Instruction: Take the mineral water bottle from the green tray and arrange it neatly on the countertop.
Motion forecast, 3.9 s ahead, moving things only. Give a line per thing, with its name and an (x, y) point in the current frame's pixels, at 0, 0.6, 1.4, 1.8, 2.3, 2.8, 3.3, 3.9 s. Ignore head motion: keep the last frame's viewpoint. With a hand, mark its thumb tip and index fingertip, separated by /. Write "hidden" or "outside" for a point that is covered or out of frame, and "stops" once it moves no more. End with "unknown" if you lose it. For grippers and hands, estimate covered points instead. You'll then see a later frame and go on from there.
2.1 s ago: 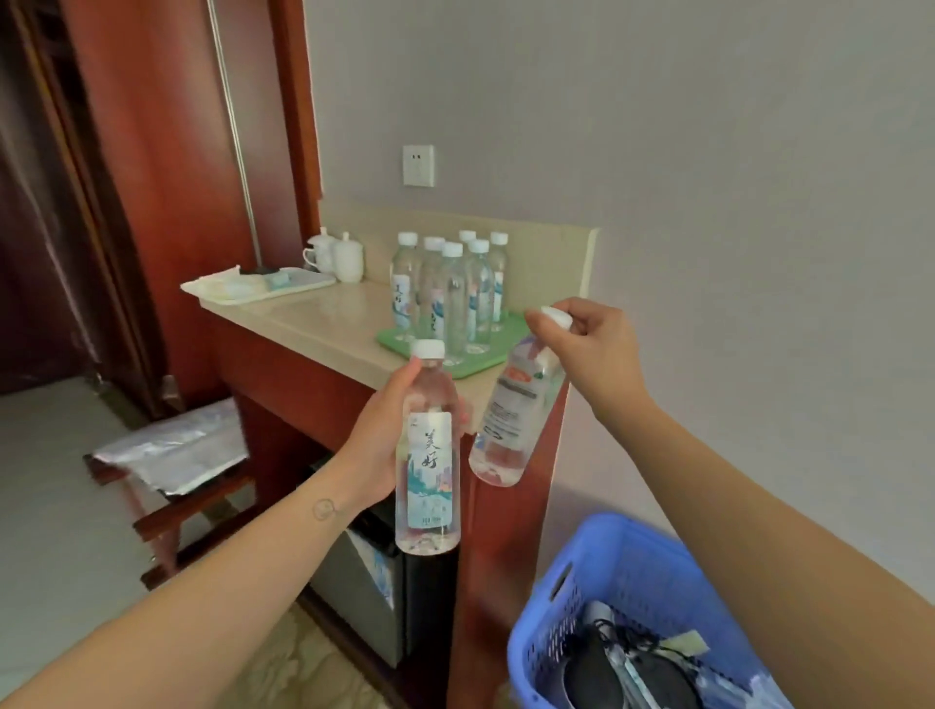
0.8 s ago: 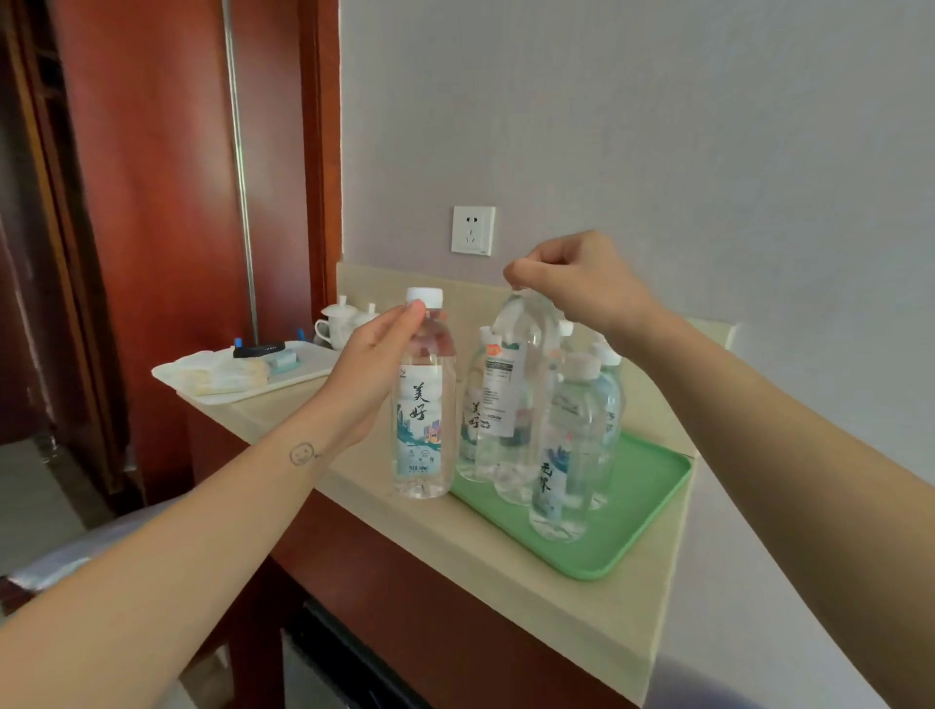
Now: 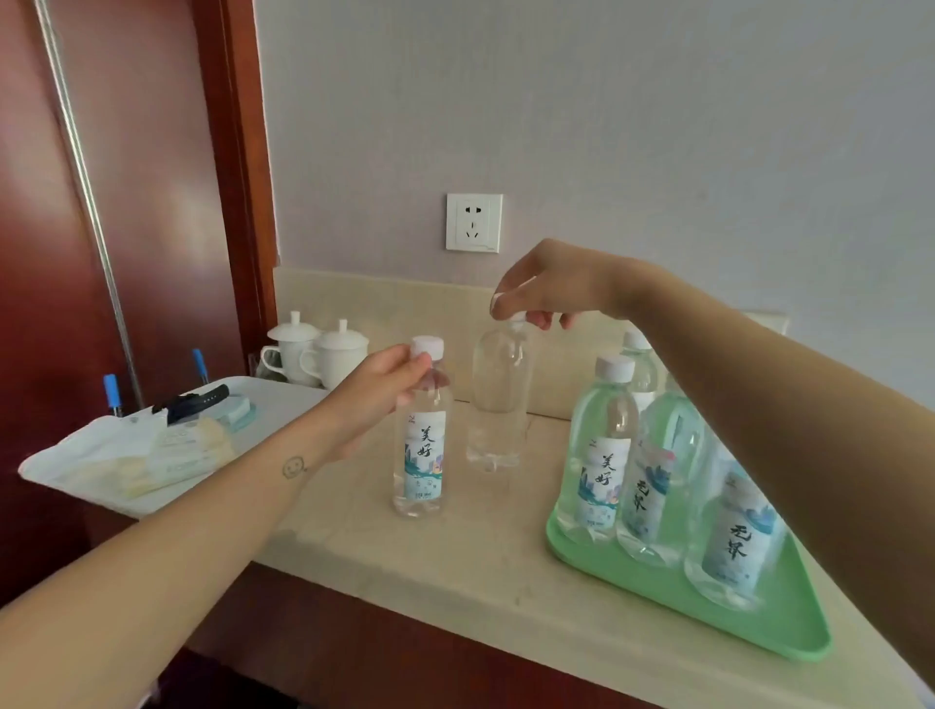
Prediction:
clear water bottle with white cap: (422, 428) (430, 375) (429, 359) (402, 352) (393, 351) stops
clear water bottle with white cap: (500, 387) (463, 378) (457, 364) (435, 352) (417, 350) stops
left hand: (429, 352)/(441, 366) (431, 321)/(445, 325) (444, 322)/(436, 308) (417, 318)/(410, 305) (407, 317)/(407, 297) stops
right hand: (495, 311)/(496, 314) (471, 327)/(453, 330) (457, 327)/(453, 312) (444, 316)/(445, 300) (423, 314)/(422, 297) stops

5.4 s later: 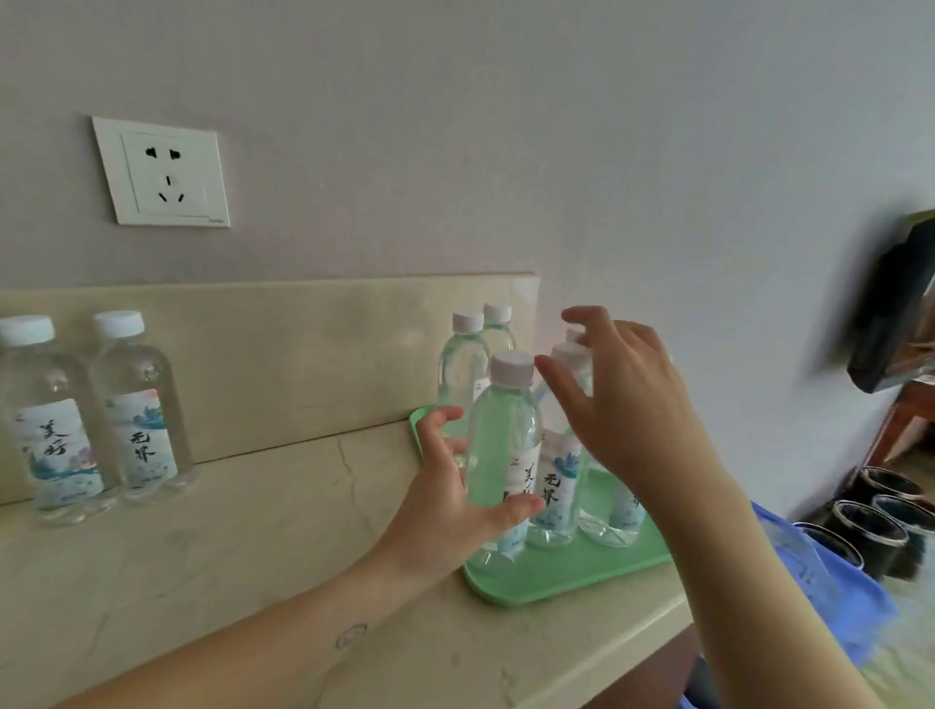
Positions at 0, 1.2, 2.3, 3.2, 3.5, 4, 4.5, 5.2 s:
clear water bottle with white cap: (51, 424) (51, 424) (51, 424) (51, 424) (51, 424) (51, 424) (28, 418) (23, 423)
clear water bottle with white cap: (504, 456) (178, 411) (202, 378) (198, 386) (194, 385) (191, 384) (189, 376) (189, 376)
clear water bottle with white cap: (557, 450) (273, 419) (277, 381) (276, 384) (274, 382) (272, 382) (266, 379) (260, 380)
left hand: (544, 506)/(477, 412) (255, 434)/(184, 344) (257, 469)/(252, 443) (230, 322)/(176, 330) (213, 326)/(199, 325) (204, 327)/(193, 295) (41, 361)/(15, 322) (64, 347)/(29, 292)
right hand: (537, 360)/(565, 317) (238, 341)/(264, 313) (266, 438)/(300, 390) (268, 435)/(295, 395) (270, 435)/(295, 397) (264, 434)/(297, 396) (205, 453)/(301, 380) (203, 454)/(303, 377)

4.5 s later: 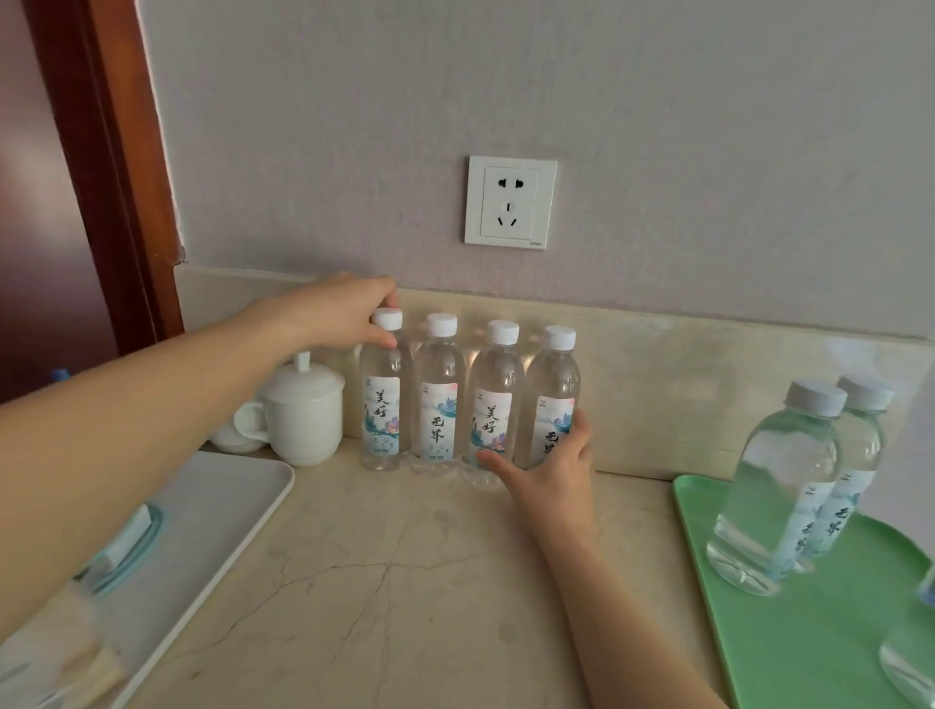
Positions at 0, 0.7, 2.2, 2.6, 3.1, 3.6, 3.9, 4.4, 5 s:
clear water bottle with white cap: (776, 490) (776, 490) (776, 490) (776, 490) (780, 494) (776, 487) (753, 460) (474, 436) (339, 425)
clear water bottle with white cap: (846, 468) (846, 468) (846, 468) (846, 468) (841, 488) (839, 488) (822, 469) (574, 466) (452, 439)
left hand: (396, 346)/(389, 314) (411, 339)/(401, 293) (618, 342)/(632, 290) (840, 402)/(790, 341) (855, 413)/(783, 375) (845, 413)/(791, 381) (829, 372)/(771, 347) (515, 368)/(497, 349) (357, 360)/(353, 353)
right hand: (480, 453)/(570, 407) (477, 453)/(573, 405) (639, 382)/(686, 337) (895, 360)/(856, 315) (824, 375)/(861, 395) (830, 404)/(848, 407) (795, 369)/(810, 366) (558, 367)/(568, 365) (435, 354)/(469, 361)

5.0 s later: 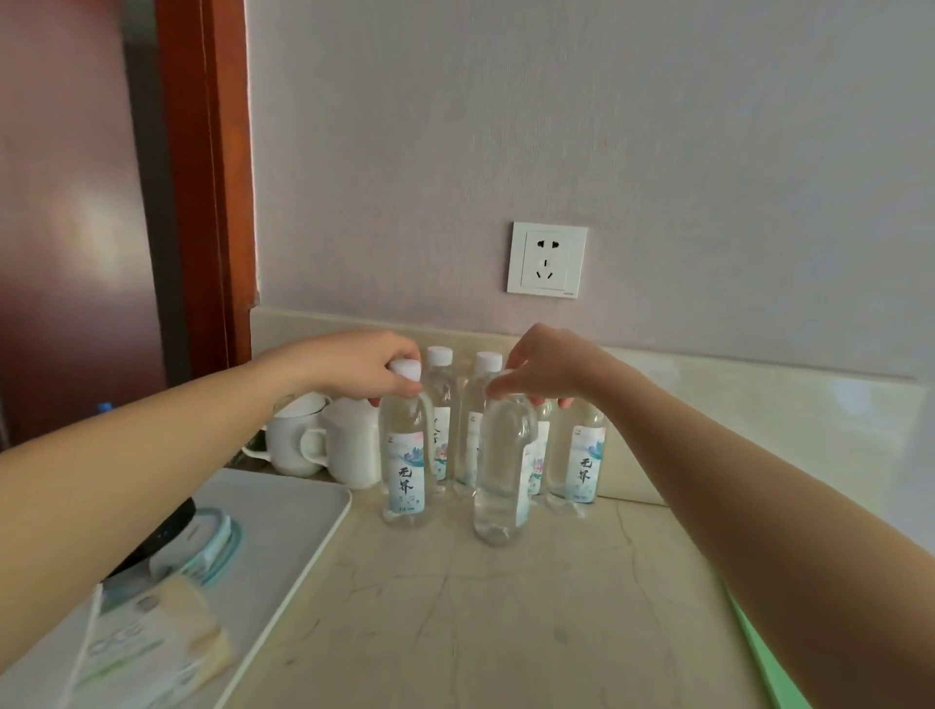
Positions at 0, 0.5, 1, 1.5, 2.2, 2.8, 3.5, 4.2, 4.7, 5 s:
clear water bottle with white cap: (405, 446) (418, 441) (421, 440) (423, 444) (429, 463) stops
clear water bottle with white cap: (504, 459) (494, 453) (471, 450) (474, 454) (495, 465) stops
clear water bottle with white cap: outside outside outside outside outside outside (798, 482) (533, 456) stops
clear water bottle with white cap: outside outside outside outside outside outside outside (598, 467) stops
left hand: (420, 389)/(415, 383) (429, 409)/(437, 371) (435, 411)/(441, 370) (436, 413)/(441, 373) (781, 413)/(766, 330) outside (833, 410)/(843, 392) (559, 399)/(568, 382) (550, 402)/(565, 378) (540, 426)/(561, 371)
right hand: (488, 385)/(515, 392) (501, 402)/(492, 370) (460, 392)/(477, 366) (464, 398)/(480, 367) (764, 378)/(772, 364) outside (901, 426)/(881, 397) (592, 402)/(591, 370) (580, 406)/(583, 370) (585, 415)/(592, 372)

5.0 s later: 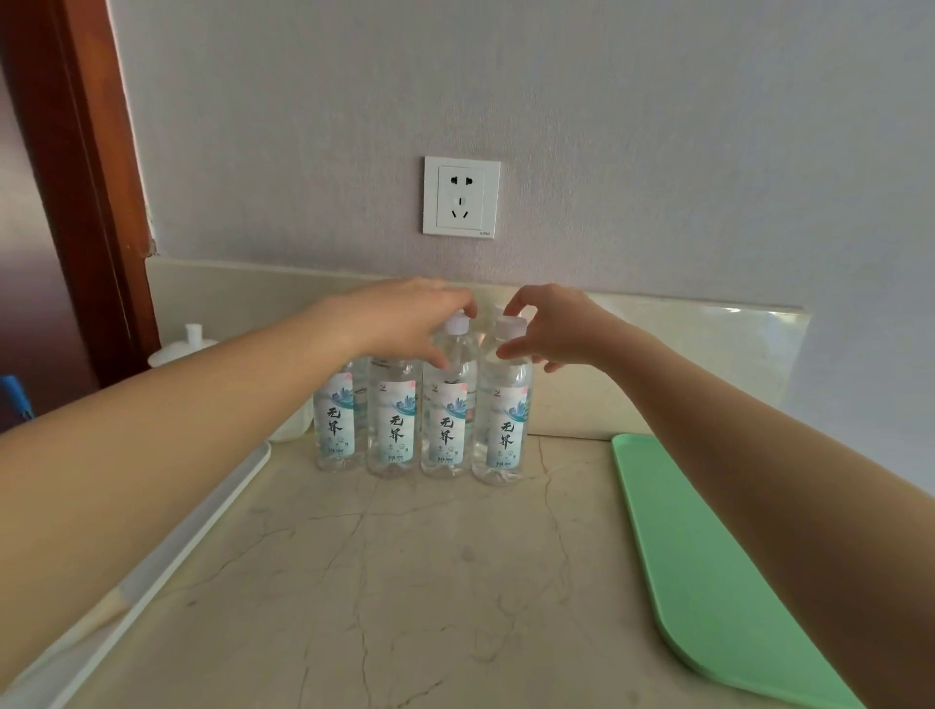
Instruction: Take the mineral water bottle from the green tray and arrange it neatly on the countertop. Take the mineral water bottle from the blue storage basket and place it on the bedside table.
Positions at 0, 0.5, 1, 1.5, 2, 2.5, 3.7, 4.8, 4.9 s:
clear water bottle with white cap: (337, 406) (337, 406) (338, 389) (346, 387) (346, 389) (358, 371) hidden hidden hidden
left hand: (452, 367)/(475, 312) (433, 367)/(431, 259) (386, 430)/(331, 363) (392, 432)/(365, 375) (386, 436)/(324, 365) (460, 390)/(337, 288) unknown
right hand: (496, 353)/(506, 312) (483, 372)/(524, 306) (474, 449)/(538, 368) (478, 452)/(516, 387) (476, 456)/(518, 379) (501, 417)/(557, 345) unknown

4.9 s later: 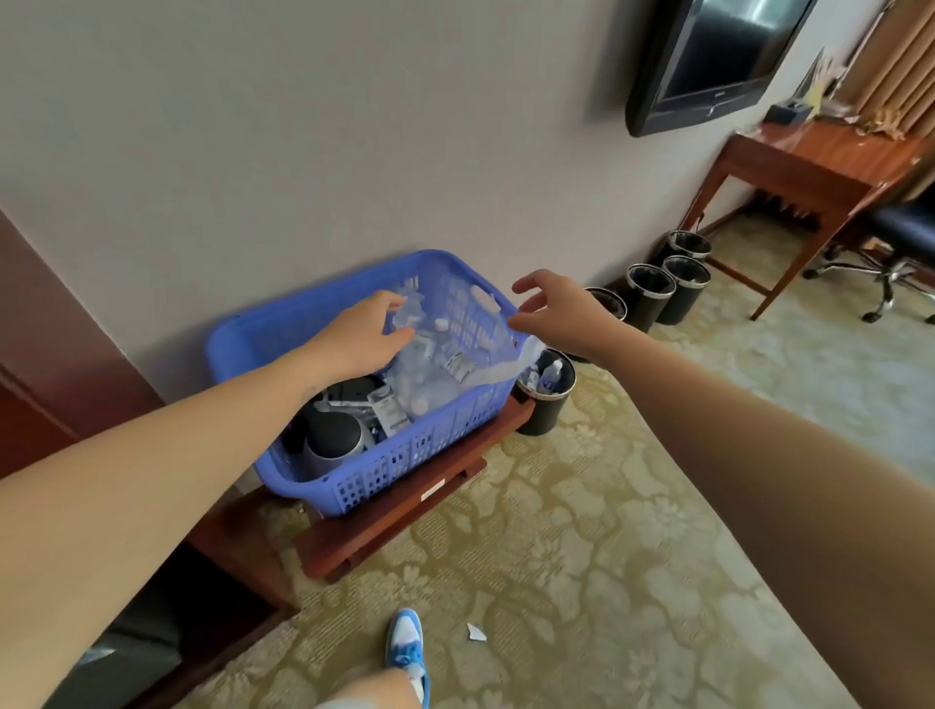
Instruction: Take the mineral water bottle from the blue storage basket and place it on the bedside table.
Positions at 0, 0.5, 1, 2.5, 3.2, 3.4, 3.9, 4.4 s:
clear water bottle with white cap: hidden hidden hidden (438, 386) (440, 348) (454, 353) (440, 266) (473, 68)
clear water bottle with white cap: hidden (459, 359) (459, 359) (460, 365) (460, 339) (473, 337) (464, 259) (522, 107)
left hand: (410, 325)/(399, 294) (412, 321)/(409, 307) (437, 317)/(432, 312) (447, 404)/(447, 406) (449, 358)/(459, 361) (446, 338)/(452, 339) (448, 240)/(429, 244) (474, 18)/(461, 24)
right hand: (509, 320)/(514, 290) (486, 310)/(488, 301) (482, 304)/(480, 303) (477, 394)/(474, 402) (478, 349)/(469, 349) (476, 328)/(458, 331) (459, 240)/(458, 234) (550, 17)/(540, 37)

